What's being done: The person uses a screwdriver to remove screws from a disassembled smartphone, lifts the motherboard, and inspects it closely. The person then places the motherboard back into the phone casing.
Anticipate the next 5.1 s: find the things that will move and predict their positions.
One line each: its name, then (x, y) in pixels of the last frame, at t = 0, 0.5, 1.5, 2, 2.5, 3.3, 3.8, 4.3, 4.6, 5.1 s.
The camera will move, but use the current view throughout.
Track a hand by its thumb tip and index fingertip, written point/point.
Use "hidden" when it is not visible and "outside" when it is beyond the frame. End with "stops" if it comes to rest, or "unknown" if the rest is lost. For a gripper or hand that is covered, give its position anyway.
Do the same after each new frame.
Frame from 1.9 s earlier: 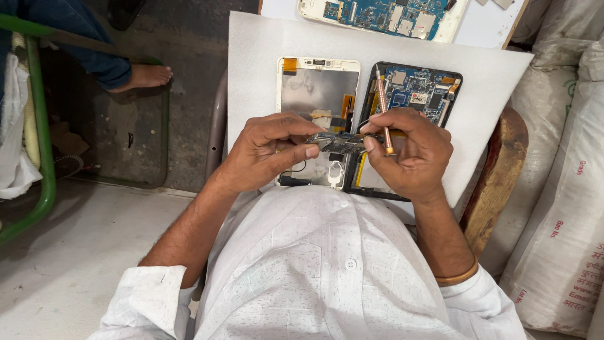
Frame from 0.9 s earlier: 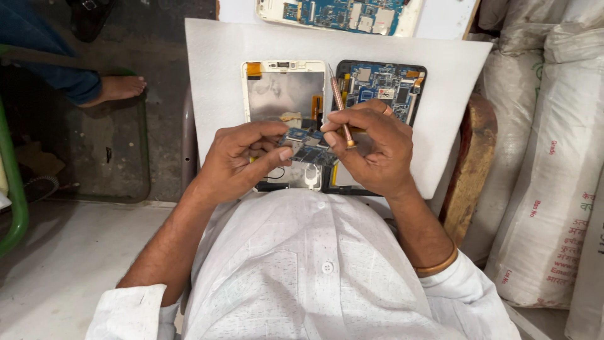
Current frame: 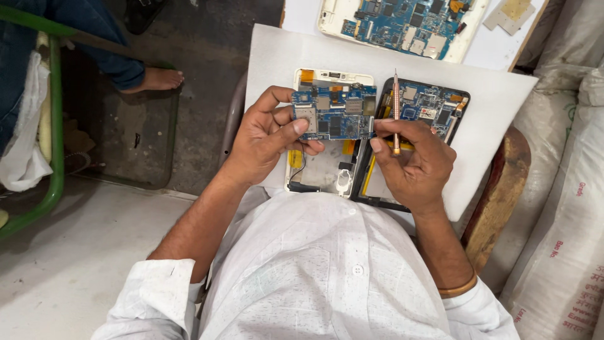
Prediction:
blue motherboard: (334, 113) (332, 112) (332, 123) (333, 127) (336, 130) (333, 127) (335, 128) (338, 130) (335, 124) (336, 122)
copper-coloured screwdriver: (396, 111) (390, 115) (411, 103) (406, 104) (406, 107) (405, 107) (406, 107) (409, 105) (410, 104) (387, 122)
left hand: (303, 122)/(302, 104) (302, 122)/(304, 94) (301, 123)/(307, 87) (302, 124)/(311, 90) (301, 127)/(312, 90) (291, 110)/(313, 91) (294, 114)/(315, 94) (296, 119)/(316, 97) (291, 114)/(310, 91) (291, 118)/(307, 95)
right hand: (374, 140)/(385, 122) (373, 140)/(381, 127) (352, 165)/(392, 111) (349, 168)/(387, 115) (349, 171)/(388, 117) (352, 170)/(388, 116) (366, 147)/(392, 115) (370, 145)/(396, 112) (370, 145)/(397, 109) (369, 144)/(379, 131)

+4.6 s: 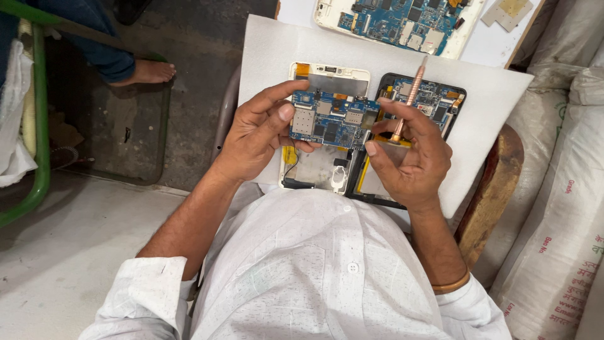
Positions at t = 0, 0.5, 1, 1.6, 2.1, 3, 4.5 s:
copper-coloured screwdriver: (410, 100) (386, 119) (379, 121) (377, 121) (378, 125) (380, 127) (390, 104)
right hand: (368, 142)/(396, 105) (367, 140)/(378, 127) (367, 140)/(374, 134) (372, 139)/(375, 132) (365, 141)/(373, 134) (374, 139)/(375, 135) (364, 137)/(383, 109)

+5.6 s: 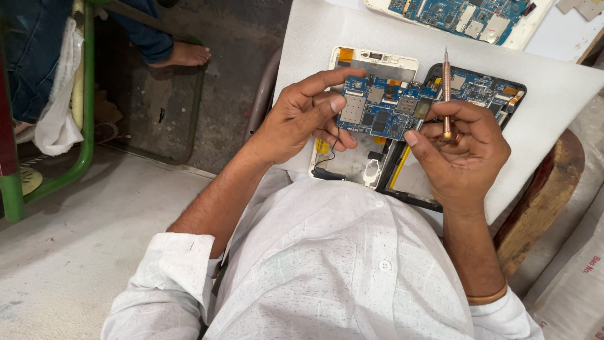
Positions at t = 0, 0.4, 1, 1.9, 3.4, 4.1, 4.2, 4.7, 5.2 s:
blue motherboard: (384, 108) (384, 109) (400, 95) (361, 141) (349, 130) (350, 125) stops
copper-coloured screwdriver: (446, 95) (446, 97) (471, 90) (411, 119) (403, 122) (389, 157) (390, 157) (394, 156) (395, 155)
left hand: (340, 102)/(359, 73) (340, 101)/(360, 71) (318, 124)/(330, 101) (328, 149)/(337, 125) (323, 159)/(327, 99) stops
right hand: (411, 132)/(439, 112) (413, 132)/(438, 111) (430, 125)/(461, 109) (395, 147)/(406, 136) (399, 139)/(400, 134) (390, 160)/(386, 150) (388, 158)/(384, 149) (395, 151)/(391, 148) (396, 151)/(392, 148)

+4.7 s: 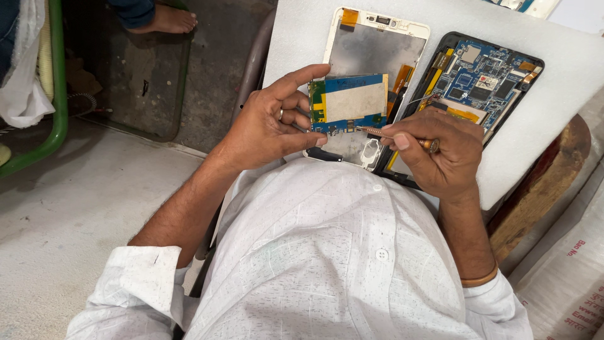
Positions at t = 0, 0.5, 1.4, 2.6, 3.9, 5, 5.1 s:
blue motherboard: (348, 102) (348, 102) (348, 86) (347, 85) (350, 90) stops
copper-coloured screwdriver: (396, 137) (397, 136) (425, 114) (406, 112) (390, 109) (397, 114) (397, 113)
left hand: (323, 140)/(325, 67) (323, 140)/(325, 67) (303, 89)/(315, 113) (309, 87)/(311, 109) (314, 95)/(324, 93) stops
right hand: (397, 132)/(393, 129) (399, 132)/(394, 128) (439, 139)/(429, 105) (410, 127)/(406, 103) (391, 123)/(391, 102) (396, 125)/(394, 104) (396, 125)/(395, 105)

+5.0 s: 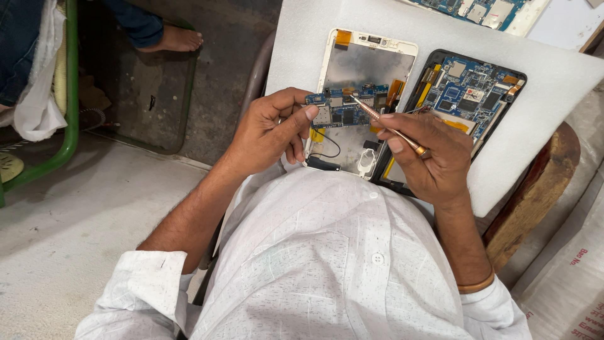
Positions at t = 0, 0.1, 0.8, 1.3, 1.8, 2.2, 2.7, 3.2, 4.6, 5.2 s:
blue motherboard: (346, 106) (346, 106) (346, 108) (343, 119) (342, 121) (339, 126) (340, 126) (343, 124) (344, 128) (344, 130)
copper-coloured screwdriver: (389, 126) (389, 125) (390, 127) (384, 123) (384, 124) (397, 125) (397, 126) (384, 129) (391, 135) (393, 144)
left hand: (311, 111)/(320, 109) (311, 111)/(320, 109) (309, 108)/(317, 116) (309, 102)/(312, 123) (309, 102)/(307, 125) (308, 102)/(311, 123) (311, 103)/(313, 122) (314, 107)/(320, 116) (311, 113)/(322, 109) (309, 118)/(320, 116)
right hand: (388, 136)/(386, 117) (389, 136)/(387, 118) (391, 136)/(388, 119) (385, 132)/(382, 115) (387, 134)/(384, 117) (397, 133)/(396, 116) (394, 132)/(396, 120) (383, 132)/(383, 121) (392, 136)/(394, 129) (392, 143)/(395, 135)

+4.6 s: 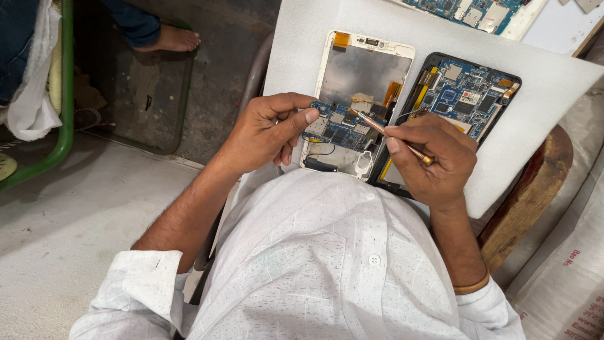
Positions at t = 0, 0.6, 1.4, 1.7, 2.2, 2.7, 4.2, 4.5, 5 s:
blue motherboard: (343, 128) (343, 130) (344, 131) (343, 130) (344, 127) (344, 124) (354, 116) stops
copper-coloured screwdriver: (391, 135) (392, 145) (391, 149) (390, 149) (390, 146) (383, 141) (419, 115) (424, 128) (400, 142)
left hand: (311, 113)/(321, 109) (308, 118)/(320, 116) (309, 120)/(321, 117) (309, 119)/(319, 117) (310, 114)/(318, 120) (313, 110)/(317, 121) (329, 132)/(322, 81) (338, 149)/(341, 94) (343, 146)/(331, 85)
right hand: (391, 136)/(393, 129) (392, 143)/(395, 135) (388, 147)/(392, 140) (387, 146)/(392, 139) (387, 143)/(390, 137) (382, 141)/(383, 133) (426, 131)/(425, 110) (436, 135)/(428, 117) (395, 140)/(403, 137)

